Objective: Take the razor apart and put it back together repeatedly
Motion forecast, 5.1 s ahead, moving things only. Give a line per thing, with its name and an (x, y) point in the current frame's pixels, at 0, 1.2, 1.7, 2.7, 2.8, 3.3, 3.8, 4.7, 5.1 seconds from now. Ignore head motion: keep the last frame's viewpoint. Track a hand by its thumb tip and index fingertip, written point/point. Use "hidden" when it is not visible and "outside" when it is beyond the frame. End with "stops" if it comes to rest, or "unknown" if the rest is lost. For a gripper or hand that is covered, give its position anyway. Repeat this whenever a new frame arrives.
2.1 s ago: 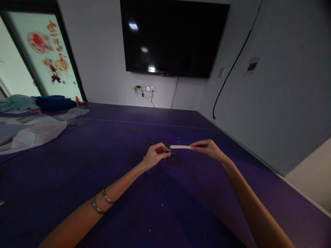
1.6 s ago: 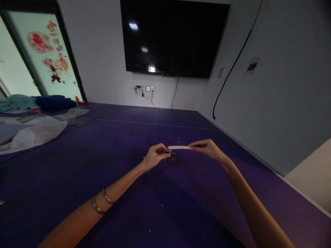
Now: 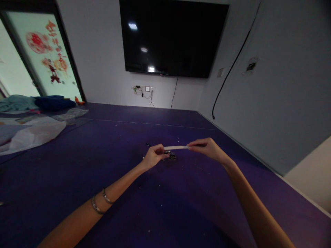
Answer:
white toothbrush: (185, 147) (177, 161) (173, 167) (176, 164) (174, 170) (176, 167) (177, 163) (188, 147) (190, 142)
left hand: (170, 156)/(165, 155) (165, 146)/(166, 151) (164, 146)/(165, 151) (166, 149)/(167, 153) (166, 149)/(168, 154) (167, 149)/(168, 154) (170, 152)/(170, 155) (169, 151)/(166, 150) (167, 150)/(169, 149)
right hand: (190, 148)/(187, 146) (178, 158)/(175, 168) (174, 163)/(174, 177) (175, 164)/(177, 179) (175, 166)/(176, 180) (176, 165)/(177, 179) (175, 165)/(176, 179) (188, 147)/(185, 155) (190, 143)/(189, 145)

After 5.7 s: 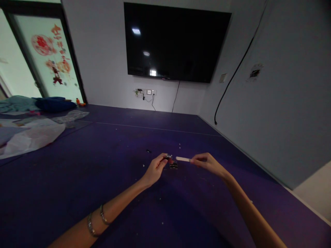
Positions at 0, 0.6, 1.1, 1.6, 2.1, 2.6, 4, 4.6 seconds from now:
white toothbrush: (192, 161) (188, 161) (193, 159) (191, 159) (196, 153) (190, 155) (192, 157) (176, 169)
black and silver razor handle: (166, 158) (168, 160) (173, 171) (173, 174) (169, 167) (169, 159) (168, 160) (167, 160)
left hand: (168, 159)/(172, 162) (169, 160)/(172, 161) (174, 165)/(177, 168) (174, 167)/(178, 169) (172, 163)/(175, 165) (172, 160)/(175, 161) (171, 157)/(172, 160) (169, 156)/(171, 157)
right hand: (190, 161)/(190, 166) (188, 161)/(188, 165) (191, 159)/(191, 164) (189, 159)/(189, 163) (196, 154)/(195, 159) (191, 158)/(184, 153) (194, 159)/(187, 155) (174, 161)/(172, 169)

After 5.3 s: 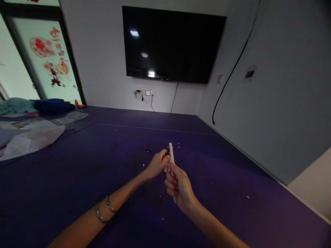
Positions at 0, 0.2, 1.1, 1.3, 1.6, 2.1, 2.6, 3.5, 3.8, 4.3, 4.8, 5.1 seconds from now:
white toothbrush: (173, 169) (171, 174) (174, 171) (174, 174) (172, 178) (182, 149) (179, 156) (179, 159) (180, 158) (183, 156) (187, 153) (185, 154)
black and silver razor handle: (167, 161) (166, 161) (168, 160) (166, 158) (164, 157) (163, 164) (164, 172) (165, 175) (165, 174) (165, 172) (166, 167) (166, 160)
left hand: (169, 156)/(171, 158) (168, 156)/(171, 157) (169, 156)/(170, 158) (168, 155)/(170, 157) (167, 153)/(168, 154) (166, 159)/(167, 160) (168, 165)/(168, 166) (169, 169)/(169, 169) (168, 167)/(169, 168) (168, 167)/(169, 167) (169, 164)/(171, 164) (168, 160)/(171, 161)
right hand: (172, 164)/(169, 173) (171, 164)/(168, 173) (174, 165)/(172, 174) (174, 165)/(171, 174) (172, 167)/(169, 175) (180, 148)/(178, 151) (174, 154)/(177, 161) (175, 155)/(179, 163) (176, 155)/(179, 162) (178, 154)/(181, 161) (183, 151)/(185, 158) (181, 151)/(184, 160)

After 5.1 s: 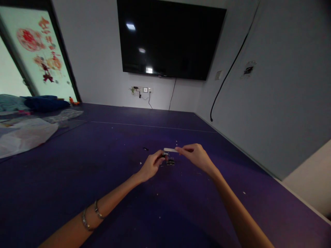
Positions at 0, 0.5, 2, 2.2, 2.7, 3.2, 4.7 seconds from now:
white toothbrush: (182, 152) (182, 154) (184, 156) (186, 147) (181, 151) (165, 178) (164, 178)
black and silver razor handle: (163, 158) (162, 160) (161, 158) (160, 154) (159, 153) (160, 155) (159, 157)
left hand: (165, 158)/(168, 159) (165, 159)/(168, 158) (163, 156)/(166, 156) (161, 152)/(164, 152) (161, 150)/(164, 149) (163, 152)/(165, 151) (162, 154)/(163, 154)
right hand: (178, 149)/(181, 157) (177, 152)/(182, 162) (179, 153)/(182, 160) (181, 148)/(180, 146) (177, 146)/(175, 151) (165, 167)/(166, 168) (172, 160)/(169, 159)

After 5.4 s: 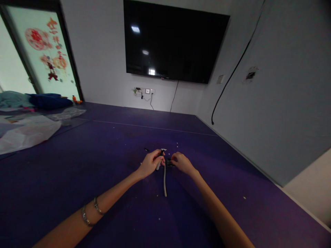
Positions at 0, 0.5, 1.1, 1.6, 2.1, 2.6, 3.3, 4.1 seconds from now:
black and silver razor handle: (160, 159) (161, 160) (164, 162) (164, 164) (164, 164) (164, 165) (165, 168) (163, 164)
razor blade cartridge: (170, 161) (170, 154) (168, 149) (167, 152) (167, 152) (168, 153) (167, 155) (165, 151)
left hand: (163, 156)/(164, 156) (163, 157)/(165, 156) (170, 166)/(164, 162) (170, 167)/(163, 164) (170, 167)/(163, 164) (171, 167)/(164, 165) (172, 170)/(169, 171) (169, 165)/(164, 160)
right hand: (173, 161)/(172, 161) (175, 156)/(169, 155) (172, 152)/(168, 150) (172, 154)/(167, 152) (172, 155)/(167, 153) (173, 155)/(167, 154) (174, 156)/(167, 156) (172, 155)/(166, 150)

